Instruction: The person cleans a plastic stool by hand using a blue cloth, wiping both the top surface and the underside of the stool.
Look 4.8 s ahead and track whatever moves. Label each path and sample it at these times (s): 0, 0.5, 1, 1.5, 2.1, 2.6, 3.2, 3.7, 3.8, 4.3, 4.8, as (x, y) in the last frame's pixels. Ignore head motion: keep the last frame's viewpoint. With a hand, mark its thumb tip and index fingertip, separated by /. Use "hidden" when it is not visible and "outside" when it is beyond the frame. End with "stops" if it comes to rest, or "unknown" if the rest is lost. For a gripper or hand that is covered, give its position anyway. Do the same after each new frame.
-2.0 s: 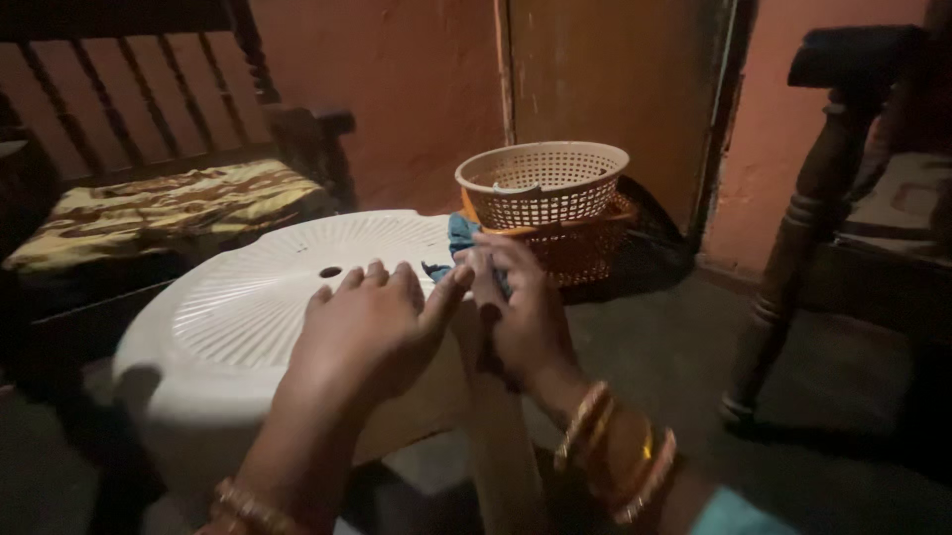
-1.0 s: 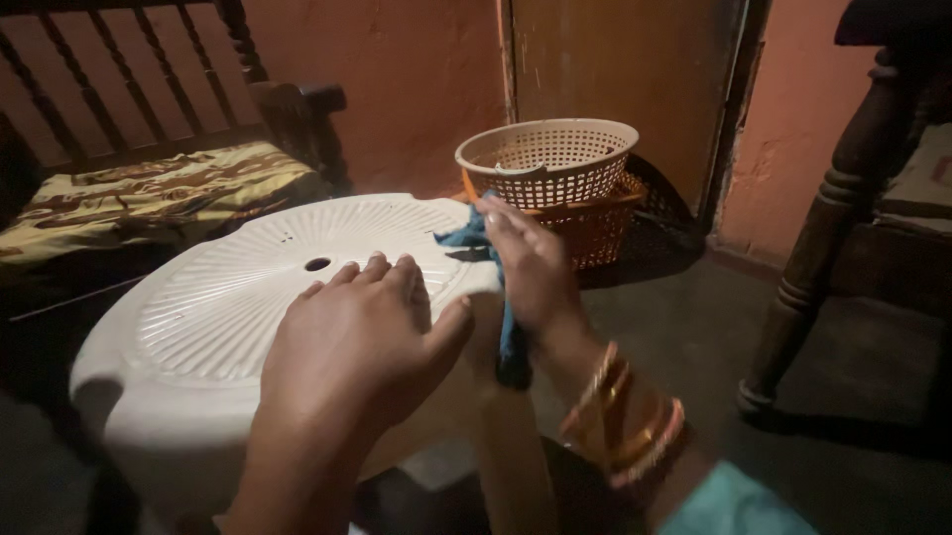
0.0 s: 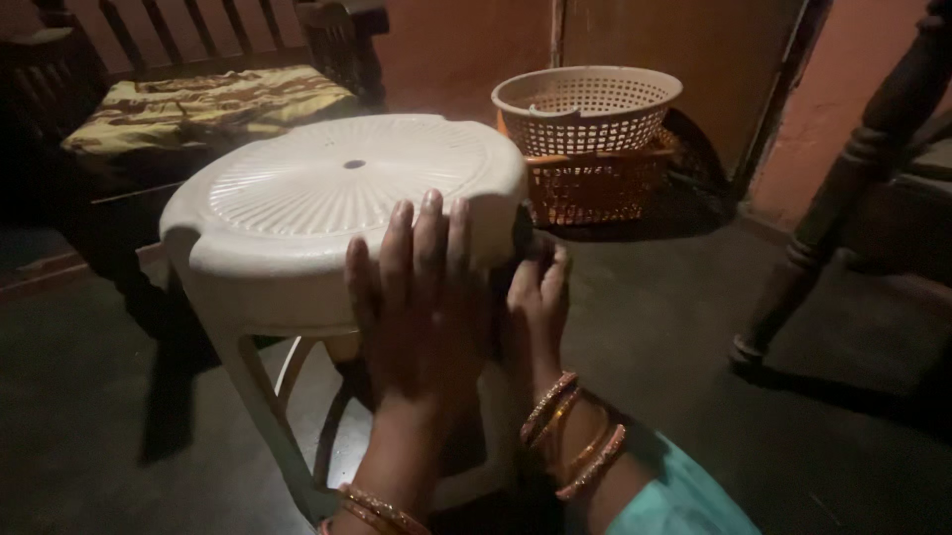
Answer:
white plastic stool: (350, 290) (341, 289) (354, 290) (354, 290) (341, 286) (351, 288) (345, 285) (342, 282) (338, 284) (333, 256) (299, 257)
blue cloth: (522, 238) (521, 284) (545, 324) (461, 366) (469, 379) (493, 357) (492, 444) (480, 383) (480, 411) (480, 341) (415, 220)
left hand: (483, 269)/(455, 205) (481, 316)/(471, 263) (490, 456)/(471, 404) (428, 426)/(405, 386) (467, 408)/(464, 393) (490, 409)/(493, 388) (492, 434)/(492, 435) (492, 384)/(464, 360) (492, 399)/(470, 383) (489, 329)/(481, 319) (417, 207)/(410, 203)
right hand: (533, 252)/(519, 243) (501, 313)/(518, 263) (576, 337)/(570, 305) (507, 351)/(520, 326) (493, 385)/(493, 371) (515, 363)/(504, 337) (494, 421)/(494, 396) (529, 369)/(502, 363) (501, 402)/(494, 390) (519, 368)/(514, 343) (440, 234)/(432, 178)

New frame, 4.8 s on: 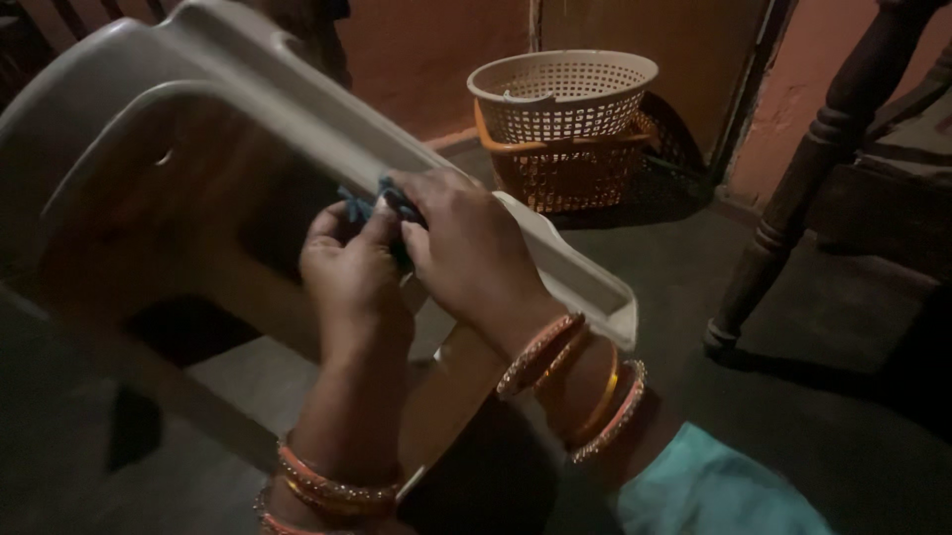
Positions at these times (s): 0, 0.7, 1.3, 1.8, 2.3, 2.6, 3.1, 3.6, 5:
white plastic stool: (268, 253) (239, 365) (263, 373) (255, 362) (276, 347) (276, 349) (289, 341) (291, 331) (306, 326)
blue cloth: (379, 213) (301, 289) (349, 294) (360, 355) (411, 329) (400, 322) (439, 318) (389, 240) (455, 301)
left hand: (382, 199)/(375, 195) (266, 308)/(267, 311) (375, 352)/(372, 320) (394, 382)/(410, 360) (417, 342)/(431, 339) (393, 326)/(425, 322) (370, 311)/(442, 307) (425, 325)/(420, 350) (422, 303)/(406, 292)
right hand: (404, 225)/(394, 170) (311, 340)/(279, 285) (363, 364)/(345, 316) (373, 301)/(362, 261) (441, 358)/(429, 320) (391, 316)/(432, 276) (429, 374)/(420, 314) (403, 262)/(395, 225) (467, 343)/(441, 320)

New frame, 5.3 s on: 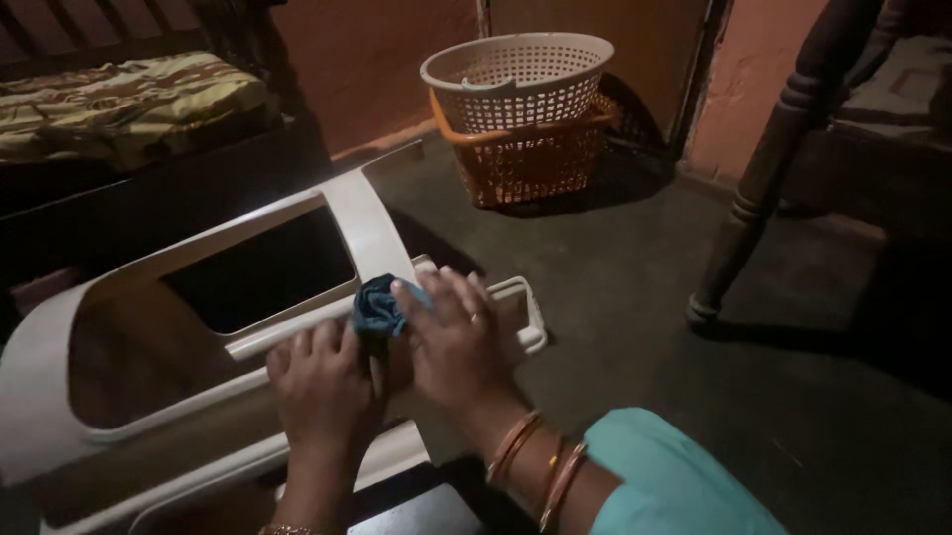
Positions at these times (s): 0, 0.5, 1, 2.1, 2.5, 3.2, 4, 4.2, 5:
white plastic stool: (253, 357) (246, 365) (249, 368) (256, 363) (253, 349) (243, 359) (253, 348) (259, 342) (277, 343)
blue cloth: (387, 305) (468, 300) (497, 303) (405, 324) (463, 309) (426, 318) (432, 326) (399, 275) (418, 257)
left hand: (376, 347)/(357, 327) (372, 321)/(362, 324) (370, 318)/(355, 327) (372, 348)/(353, 336) (323, 412)/(334, 365) (305, 333)/(329, 291) (303, 290)/(330, 272) (305, 294)/(329, 276) (308, 294)/(340, 273)
right hand: (410, 331)/(394, 285) (494, 322)/(476, 285) (463, 337)/(461, 305) (404, 393)/(379, 340) (468, 341)/(459, 296) (422, 389)/(397, 327) (439, 379)/(413, 311) (408, 325)/(383, 262) (431, 271)/(448, 233)

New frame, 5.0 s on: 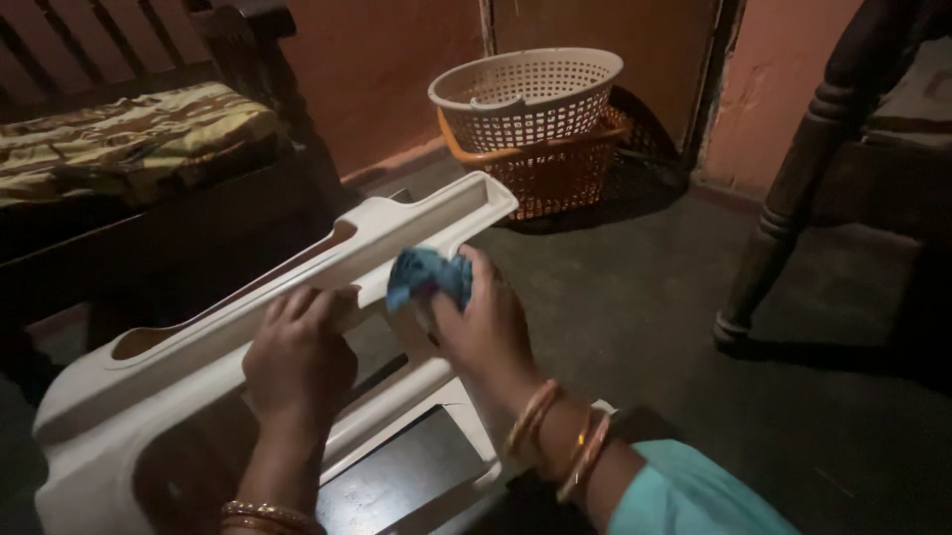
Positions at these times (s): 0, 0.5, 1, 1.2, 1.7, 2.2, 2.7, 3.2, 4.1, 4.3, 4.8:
white plastic stool: (283, 372) (268, 369) (279, 373) (274, 368) (269, 373) (287, 370) (264, 380) (302, 367) (341, 337) stops
blue cloth: (425, 279) (478, 363) (437, 326) (464, 363) (449, 351) (419, 299) (471, 395) (464, 323) (510, 311) (549, 289) (494, 299)
left hand: (314, 320)/(346, 298) (315, 313)/(335, 284) (327, 319)/(353, 289) (327, 313)/(349, 281) (320, 314)/(343, 283) (327, 319)/(353, 292) (306, 320)/(316, 257) (459, 408)/(445, 423) (462, 278)/(439, 320) stops
right hand: (439, 294)/(455, 253) (486, 379)/(476, 362) (462, 377)/(423, 303) (473, 437)/(431, 371) (450, 410)/(425, 374) (421, 329)/(446, 234) (458, 426)/(487, 343) (442, 358)/(476, 272) (478, 382)/(484, 315) (538, 338)/(527, 291) (490, 371)/(474, 344)

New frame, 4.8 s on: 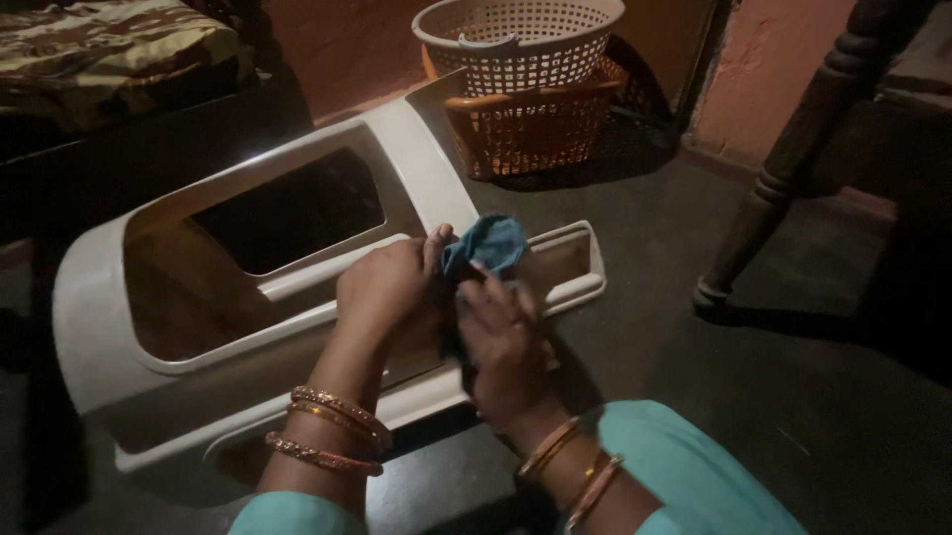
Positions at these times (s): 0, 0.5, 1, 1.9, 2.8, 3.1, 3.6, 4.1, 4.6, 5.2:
white plastic stool: (312, 290) (304, 296) (337, 304) (338, 310) (348, 311) (336, 309) (333, 323) (330, 316) (318, 313) (305, 322)
blue cloth: (482, 253) (551, 234) (475, 270) (479, 302) (549, 276) (411, 410) (549, 273) (437, 355) (550, 273) (550, 247)
left hand: (445, 230)/(429, 271) (390, 309)/(335, 348) (443, 251)/(433, 276) (450, 247)/(454, 259) (502, 298)/(446, 275) (454, 268)/(438, 293) (481, 333)/(426, 297) (455, 215)/(432, 246) (452, 298)/(413, 307) (453, 293)/(427, 194)
right hand: (475, 329)/(459, 300) (542, 289)/(549, 230) (465, 313)/(455, 282) (481, 338)/(476, 283) (543, 298)/(549, 256) (411, 414)/(421, 353) (543, 294)/(556, 251) (441, 342)/(442, 314) (546, 289)/(556, 248) (544, 279)/(543, 218)

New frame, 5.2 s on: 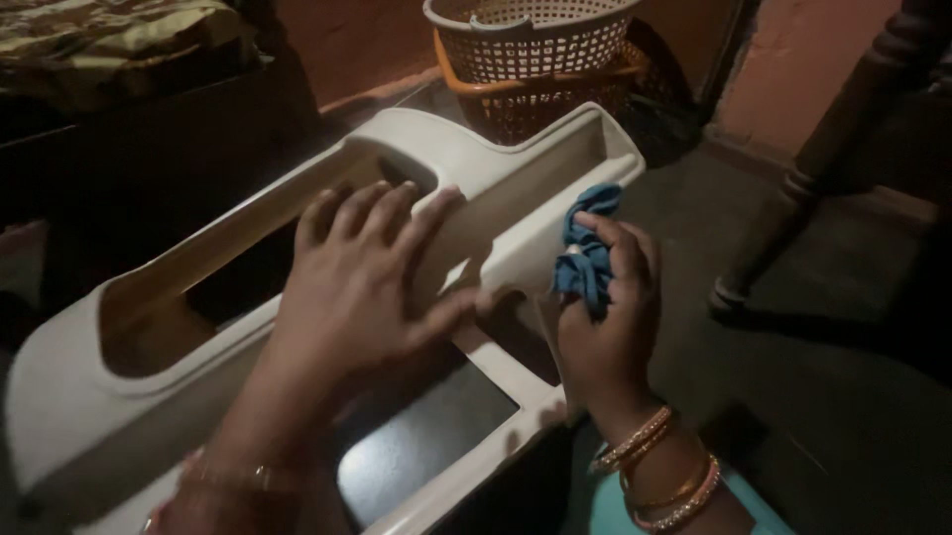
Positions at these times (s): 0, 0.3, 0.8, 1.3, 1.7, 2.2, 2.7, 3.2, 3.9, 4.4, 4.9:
white plastic stool: (312, 327) (326, 325) (323, 322) (314, 320) (309, 308) (333, 313) (330, 300) (328, 315) (332, 309) (333, 300) (368, 321)
blue cloth: (586, 250) (464, 316) (542, 243) (565, 257) (551, 271) (543, 357) (474, 221) (473, 236) (529, 324) (524, 304) (555, 266)
left hand: (477, 298)/(451, 187) (440, 332)/(458, 204) (451, 332)/(449, 194) (406, 298)/(434, 180) (495, 354)/(460, 308) (484, 301)/(546, 303) (505, 313)/(538, 283) (500, 303)/(526, 270) (478, 289)/(541, 285) (534, 384)/(518, 389) (521, 241)/(511, 299)
right hand: (577, 285)/(580, 217) (483, 365)/(463, 285) (540, 300)/(532, 236) (561, 295)/(563, 236) (543, 304)/(558, 228) (530, 415)/(529, 330) (485, 273)/(453, 207) (474, 279)/(460, 208) (524, 368)/(506, 297) (521, 344)/(510, 270) (561, 309)/(544, 210)

